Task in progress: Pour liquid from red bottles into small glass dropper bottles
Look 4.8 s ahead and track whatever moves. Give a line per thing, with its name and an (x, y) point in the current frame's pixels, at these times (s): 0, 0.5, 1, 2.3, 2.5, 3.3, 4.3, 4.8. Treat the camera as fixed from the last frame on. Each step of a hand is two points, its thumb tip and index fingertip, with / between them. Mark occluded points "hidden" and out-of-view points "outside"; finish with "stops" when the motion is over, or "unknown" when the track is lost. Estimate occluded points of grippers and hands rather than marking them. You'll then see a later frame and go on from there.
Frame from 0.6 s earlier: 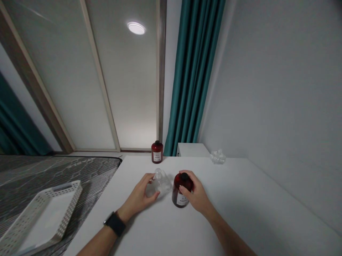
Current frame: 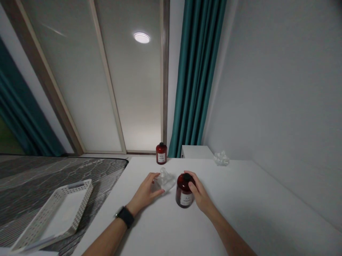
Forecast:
red bottle with white label: (185, 191) (182, 194) (180, 200) (180, 202) (180, 202) (182, 198) stops
black bottle cap: (186, 178) (184, 181) (181, 186) (181, 187) (182, 186) (183, 183) stops
left hand: (161, 189)/(160, 175) (168, 176)/(173, 177) (179, 187)/(185, 179) (178, 188)/(178, 185) (180, 189)/(179, 186) (179, 188)/(179, 189) (178, 188)/(180, 185) (178, 188)/(180, 184)
right hand: (189, 181)/(184, 173) (190, 183)/(181, 175) (182, 195)/(184, 171) (184, 195)/(184, 177) (185, 194)/(183, 180) (189, 190)/(185, 179) stops

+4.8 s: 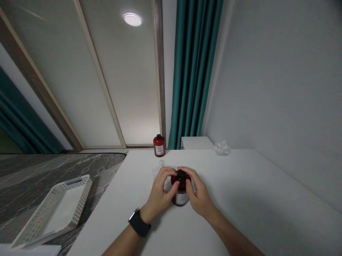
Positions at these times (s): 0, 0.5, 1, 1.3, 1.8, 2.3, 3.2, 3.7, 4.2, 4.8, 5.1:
black bottle cap: (181, 174) (181, 173) (182, 174) (181, 174) (182, 173) (188, 170) (187, 171) (189, 171) (191, 170) (194, 174) (194, 176)
left hand: (176, 181)/(178, 177) (176, 180)/(178, 177) (176, 181)/(179, 177) (176, 181)/(179, 178) (176, 181)/(179, 178) (176, 181)/(179, 177) (176, 180)/(180, 173) (178, 185)/(183, 175) (177, 183)/(180, 172) (171, 179)/(174, 174) (169, 178)/(172, 174)
right hand: (187, 179)/(180, 170) (188, 180)/(180, 167) (186, 179)/(181, 172) (186, 178)/(180, 170) (183, 176)/(182, 170) (189, 174)/(192, 171) (190, 175)/(188, 169) (191, 174)/(187, 170) (192, 172)/(190, 166) (196, 175)/(192, 166) (196, 178)/(190, 169)

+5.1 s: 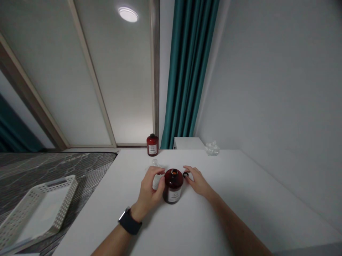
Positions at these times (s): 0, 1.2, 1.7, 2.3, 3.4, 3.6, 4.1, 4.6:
red bottle with white label: (173, 187) (171, 187) (172, 187) (167, 164) stops
clear glass bottle: (156, 169) (156, 169) (153, 172) (145, 172) (159, 186) stops
white pump top with tube: (154, 162) (154, 162) (154, 163) (148, 163) (172, 182) (172, 181) (169, 182) (173, 182)
left hand: (162, 177)/(165, 172) (146, 169)/(146, 164) (157, 178)/(153, 164) (152, 175)/(147, 159) (162, 192)/(165, 174) (163, 191)/(164, 174) (163, 193)/(163, 176) (165, 195)/(166, 177)
right hand: (187, 177)/(182, 168) (185, 176)/(178, 170) (172, 188)/(175, 168) (167, 162)/(170, 149) (168, 183)/(168, 179) (167, 183)/(168, 181) (169, 185)/(165, 183) (170, 183)/(167, 173)

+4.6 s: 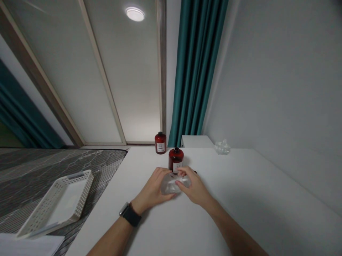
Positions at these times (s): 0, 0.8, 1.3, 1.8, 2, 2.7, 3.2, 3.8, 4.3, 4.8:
clear glass bottle: (170, 184) (171, 185) (169, 181) (171, 184) (171, 185) (173, 186) (174, 184) (174, 185) (176, 187) (177, 187)
white pump top with tube: (183, 180) (182, 178) (181, 173) (183, 175) (182, 176) (183, 176) (182, 173) (183, 174) (181, 174) (188, 170)
right hand: (179, 181)/(176, 171) (178, 182)/(178, 165) (182, 178)/(181, 163) (178, 180)/(183, 161) (179, 181)/(181, 162) (179, 181)/(182, 162) (183, 178)/(186, 161) (177, 178)/(183, 160) (177, 181)/(180, 162) (187, 171)/(190, 158)

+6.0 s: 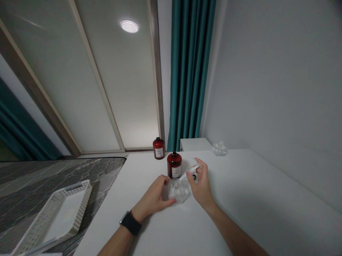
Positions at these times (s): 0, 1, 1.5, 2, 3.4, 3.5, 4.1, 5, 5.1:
white pump top with tube: (192, 170) (190, 171) (203, 164) (203, 167) (206, 169) (206, 169) (204, 172) stops
left hand: (173, 200)/(172, 183) (173, 201)/(171, 184) (172, 199)/(172, 182) (172, 198)/(173, 182) (172, 198)/(173, 181) (173, 198)/(173, 181) (172, 199)/(172, 182) (175, 205)/(171, 183) (177, 206)/(171, 183)
right hand: (187, 173)/(193, 161) (187, 174)/(195, 159) (199, 164)/(206, 150) (204, 171)/(203, 162) (208, 172)/(204, 168) (208, 172)/(204, 168) (200, 173)/(195, 171) (189, 180)/(183, 173) (188, 174)/(185, 166)

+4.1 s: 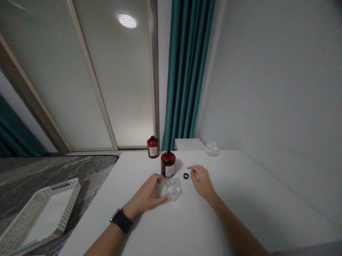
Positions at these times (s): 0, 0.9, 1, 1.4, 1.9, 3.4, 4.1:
red bottle with white label: (168, 164) (168, 164) (168, 164) (168, 165) (168, 165) (175, 181) (176, 181)
clear glass bottle: (170, 189) (168, 189) (167, 190) (160, 184) (149, 172) (158, 181) (159, 181)
left hand: (164, 197)/(165, 181) (167, 204)/(163, 182) (168, 204)/(164, 182) (160, 193)/(156, 175) (153, 176)/(144, 166) (159, 189)/(156, 172) (161, 189)/(156, 170)
right hand: (192, 172)/(187, 170) (181, 179)/(175, 172) (181, 173)/(177, 166) (170, 158)/(172, 152) (161, 166)/(175, 151) (169, 190)/(181, 164) (168, 189)/(181, 164)

